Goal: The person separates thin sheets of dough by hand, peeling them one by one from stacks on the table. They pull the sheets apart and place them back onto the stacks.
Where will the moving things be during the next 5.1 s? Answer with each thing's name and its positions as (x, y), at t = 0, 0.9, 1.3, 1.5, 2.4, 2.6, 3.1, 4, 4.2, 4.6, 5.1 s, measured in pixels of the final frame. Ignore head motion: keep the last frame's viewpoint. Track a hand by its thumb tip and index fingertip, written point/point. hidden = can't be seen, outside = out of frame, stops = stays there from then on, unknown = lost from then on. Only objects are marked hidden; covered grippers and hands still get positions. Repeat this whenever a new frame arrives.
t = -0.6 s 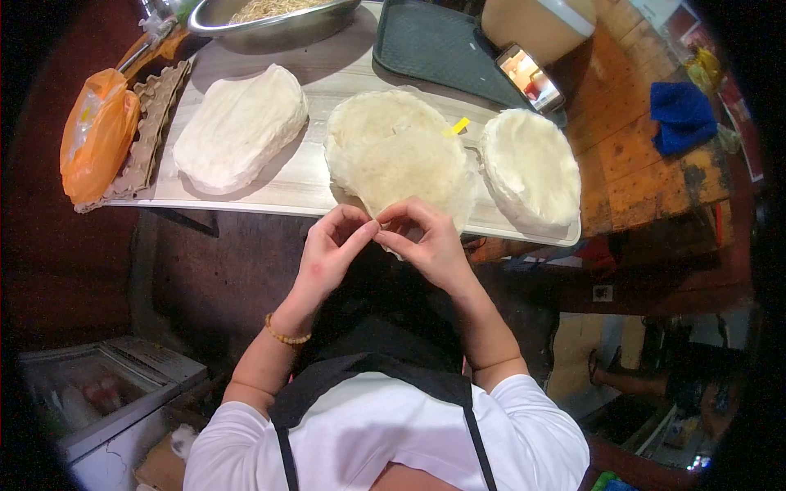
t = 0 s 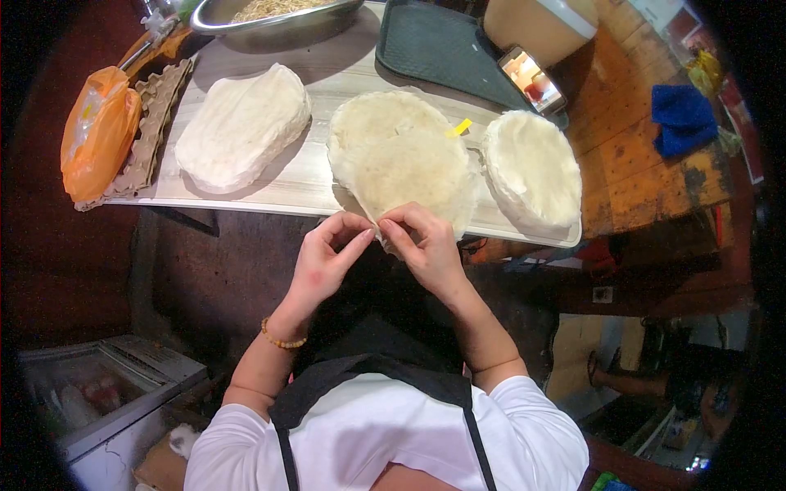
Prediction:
thin translucent dough sheet: (414, 183) (416, 184) (413, 184) (411, 184) (407, 200) (407, 195) (403, 212) (381, 200) (377, 209) (382, 191) (389, 210)
left hand: (369, 231)/(369, 228) (375, 238)/(373, 233) (373, 232)/(370, 230) (369, 232)/(367, 232) (343, 228)/(338, 228) (338, 226)/(334, 228) (365, 192)/(372, 157) (352, 181)/(351, 163) (349, 166)/(341, 156) (335, 154)/(330, 155) (376, 189)/(375, 124)
right hand: (386, 223)/(385, 218) (384, 220)/(388, 214) (381, 224)/(382, 223) (383, 223)/(387, 221) (426, 193)/(430, 189) (435, 192)/(440, 185) (391, 191)/(394, 181) (384, 170)/(389, 165) (387, 165)/(394, 164) (428, 144)/(432, 147) (381, 198)/(377, 179)

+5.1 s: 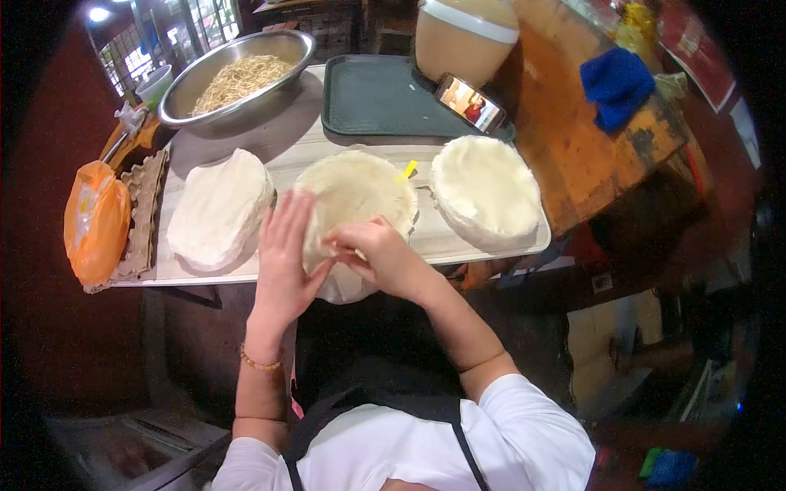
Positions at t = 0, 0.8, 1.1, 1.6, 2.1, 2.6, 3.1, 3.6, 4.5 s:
thin translucent dough sheet: (344, 263) (375, 242) (380, 247) (389, 285) (381, 289) (378, 279) (362, 264) (384, 297) (386, 295)
left hand: (330, 247)/(313, 196) (352, 221)/(342, 215) (351, 231)/(349, 221) (378, 265)/(370, 248) (348, 249)/(344, 250) (326, 239)/(324, 244) (335, 252)/(339, 253) (375, 293)/(360, 266) (337, 265)/(340, 266)
right hand: (338, 253)/(330, 238) (406, 227)/(425, 212) (408, 229)/(408, 227) (392, 256)/(390, 252) (399, 241)/(396, 240) (420, 226)/(417, 231) (399, 258)/(396, 241) (379, 272)/(379, 273) (406, 253)/(403, 251)

